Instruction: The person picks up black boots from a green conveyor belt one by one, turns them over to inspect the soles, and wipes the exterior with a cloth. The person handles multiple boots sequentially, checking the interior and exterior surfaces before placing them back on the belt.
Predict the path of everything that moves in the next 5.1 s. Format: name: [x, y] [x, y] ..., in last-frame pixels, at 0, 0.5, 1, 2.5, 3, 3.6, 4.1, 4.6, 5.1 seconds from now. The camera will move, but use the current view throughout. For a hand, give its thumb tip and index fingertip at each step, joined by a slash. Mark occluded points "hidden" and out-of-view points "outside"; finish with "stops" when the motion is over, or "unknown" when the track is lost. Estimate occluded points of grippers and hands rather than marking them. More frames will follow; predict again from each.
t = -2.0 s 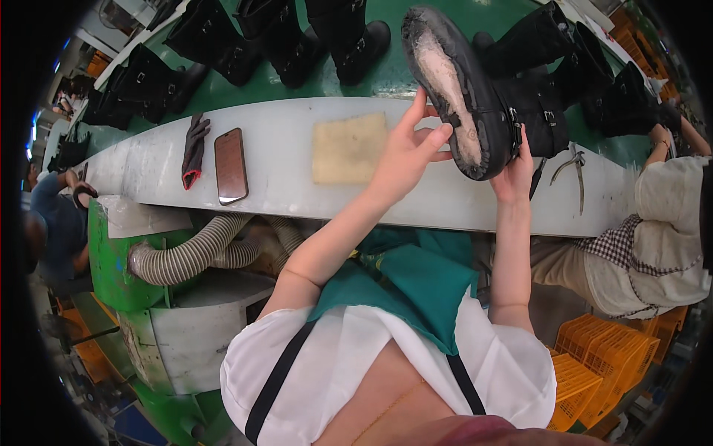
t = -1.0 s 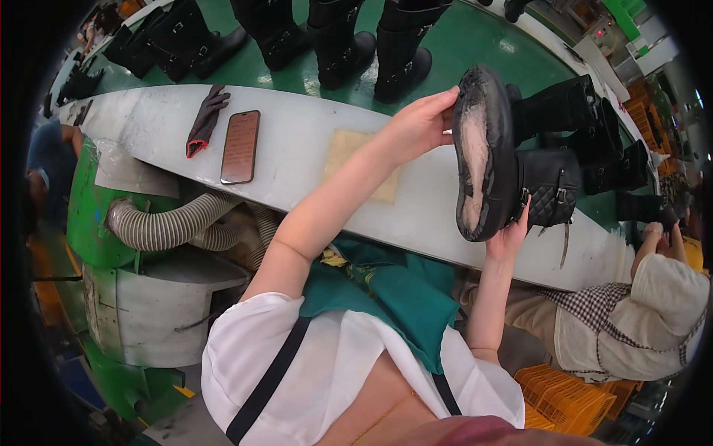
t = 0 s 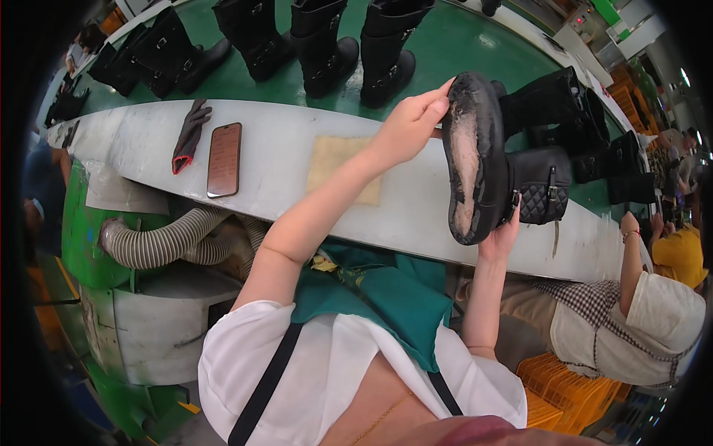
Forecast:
black buckled boot: [501, 169] [506, 174] [517, 177] [423, 152] [389, 146] [511, 135] [496, 88] [506, 113] [506, 113]
left hand: [446, 97]/[457, 82] [458, 104]/[474, 89] [451, 112]/[455, 104] [435, 197]/[476, 196] [420, 160]/[466, 183] [432, 137]/[453, 159] [439, 180]/[440, 164] [414, 130]/[413, 107] [406, 123]/[406, 102]
right hand: [517, 198]/[502, 181] [516, 202]/[503, 185] [533, 205]/[518, 183] [503, 132]/[494, 105] [531, 153]/[521, 128] [503, 110]/[497, 115] [520, 86]/[505, 79] [526, 194]/[538, 175] [481, 211]/[475, 191]

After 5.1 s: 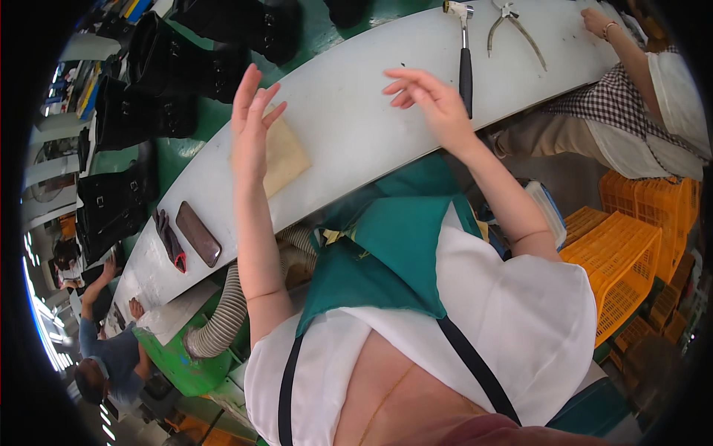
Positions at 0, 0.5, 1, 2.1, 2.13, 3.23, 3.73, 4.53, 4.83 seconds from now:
black buckled boot: [245, 22] [238, 11] [231, 81] [400, 127] [399, 130] [409, 111] [368, 58] [411, 126] [433, 117]
left hand: [259, 90]/[252, 68] [239, 14]/[236, 19] [265, 97]/[248, 87] [289, 34]/[236, 11] [286, 35]/[238, 13] [263, 35]/[252, 28] [263, 2]/outside [291, 12]/[282, 11] [297, 7]/[293, 7]
right hand: [413, 89]/[389, 74] [388, 126]/[363, 119] [331, 33]/[312, 15] [402, 74]/[421, 120] [401, 76]/[419, 121] [389, 68]/[391, 104] [458, 52]/[440, 82] [377, 60]/[386, 106] [421, 46]/[430, 100]

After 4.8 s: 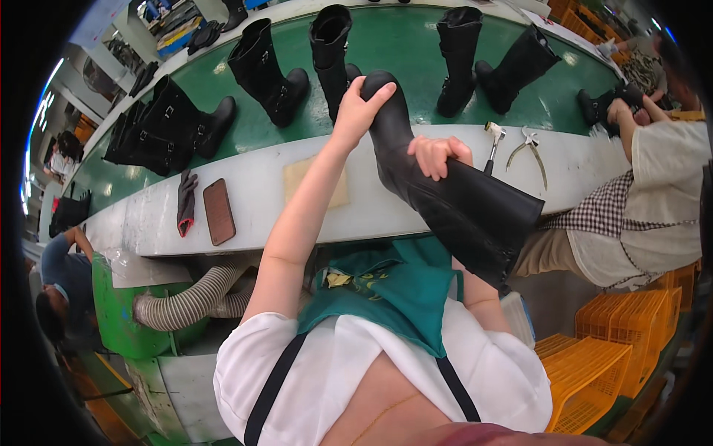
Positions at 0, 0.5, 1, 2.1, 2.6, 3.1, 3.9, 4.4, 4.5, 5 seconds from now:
black buckled boot: [446, 192] [446, 171] [435, 174] [435, 173] [421, 99] [431, 64] [433, 55] stops
black buckled boot: [333, 56] [333, 56] [333, 56] [333, 56] [333, 56] [333, 56] [333, 56] [333, 56] [333, 56] [349, 56]
left hand: [388, 84]/[382, 83] [396, 97]/[419, 99] [407, 117]/[427, 111] [390, 122]/[417, 118] [387, 143]/[427, 157] [393, 146]/[409, 146] [443, 176]/[447, 148] [447, 174]/[453, 148] [389, 106]/[373, 87] [340, 61]/[342, 65]
right hand: [453, 137]/[448, 175] [505, 146]/[504, 169] [474, 146]/[475, 170] [497, 156]/[486, 172] [448, 83]/[420, 80] [412, 66]/[410, 75] [483, 135]/[469, 123] [578, 227]/[568, 208] [557, 221]/[544, 204] [486, 200]/[471, 192]

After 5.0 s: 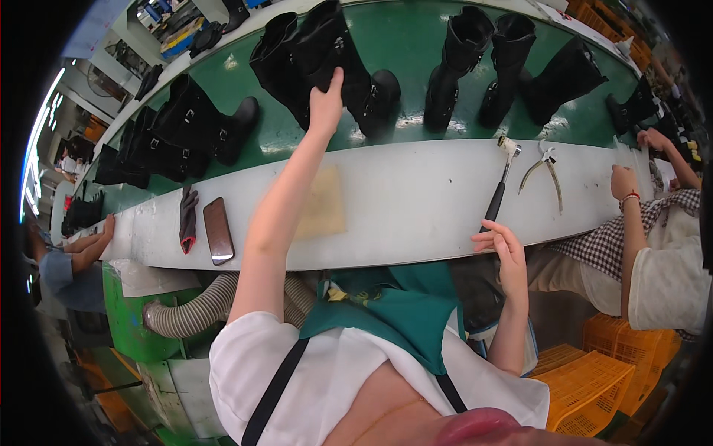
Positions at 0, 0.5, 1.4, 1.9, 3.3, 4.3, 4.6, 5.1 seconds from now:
black buckled boot: [345, 69] [467, 180] [433, 219] [433, 212] [444, 231] [390, 125] [440, 118] [467, 102]
left hand: [342, 68]/[346, 71] [444, 219]/[440, 167] [378, 157]/[366, 123] [366, 141]/[390, 119] [358, 155]/[401, 152] [367, 141]/[405, 148] [375, 146]/[404, 142] [323, 99]/[351, 74]
right hand: [499, 234]/[484, 222] [478, 135]/[452, 126] [488, 185]/[478, 218] [513, 175]/[514, 198] [513, 175]/[513, 199] [457, 127]/[432, 107] [427, 163]/[434, 127] [529, 125]/[496, 103]

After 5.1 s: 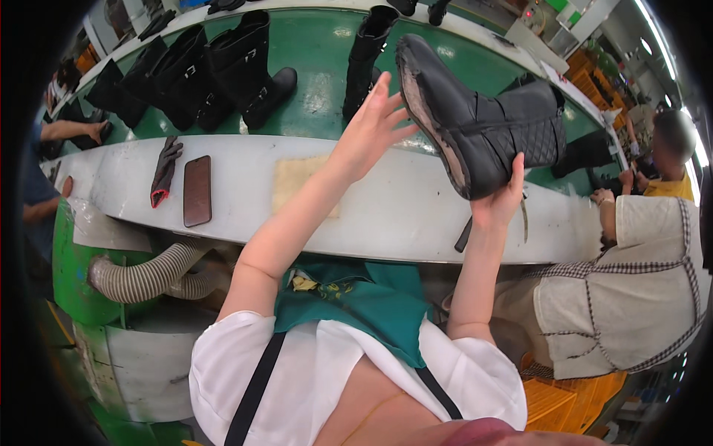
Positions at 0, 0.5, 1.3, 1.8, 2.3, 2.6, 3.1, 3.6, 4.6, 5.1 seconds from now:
black buckled boot: [485, 125] [459, 121] [469, 95] [475, 97] stops
black buckled boot: [367, 61] [367, 61] [367, 61] [367, 54] [482, 170] [468, 201] [465, 207] [462, 208] [434, 205] [411, 208]
left hand: [379, 85]/[392, 75] [407, 76]/[409, 63] [381, 125]/[369, 106] [364, 58]/[366, 70] [430, 231]/[450, 198] [380, 165]/[362, 126] [403, 130]/[388, 89] [373, 148]/[381, 141] [405, 193]/[415, 178] [360, 152]/[391, 150]
right hand: [521, 154]/[497, 134] [517, 162]/[493, 141] [444, 113]/[468, 111] [458, 151]/[469, 132] [473, 133]/[460, 159] [471, 202]/[454, 204] [460, 198]/[442, 226] [487, 191]/[477, 211] [506, 211]/[498, 219] [486, 188]/[487, 213]

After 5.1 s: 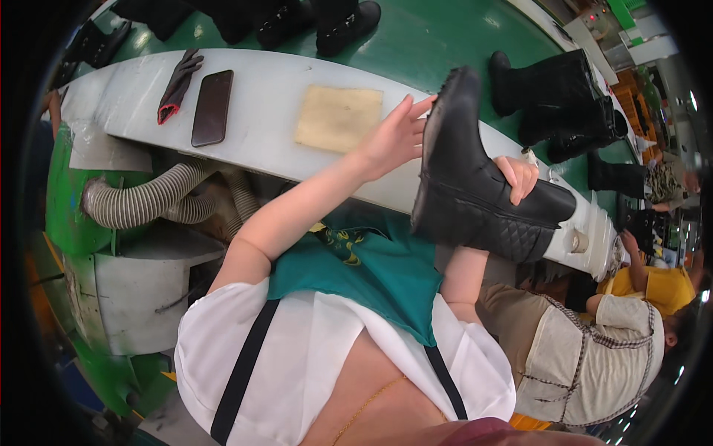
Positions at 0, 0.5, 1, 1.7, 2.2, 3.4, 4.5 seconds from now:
black buckled boot: [481, 184] [488, 191] [493, 193] [490, 193] [508, 111] [480, 36] [511, 52]
black buckled boot: [343, 25] [343, 25] [343, 25] [343, 25] [343, 25] [343, 25] [401, 51]
left hand: [416, 98]/[445, 105] [471, 105]/[496, 119] [484, 117]/[506, 112] [464, 117]/[487, 104] [433, 117]/[460, 140] [469, 45]/[461, 31] [395, 74]/[394, 77]
right hand: [533, 176]/[526, 201] [515, 180]/[506, 196] [539, 200]/[527, 213] [543, 204]/[533, 214] [524, 90]/[500, 79] [502, 176]/[498, 153] [493, 112]/[484, 87]

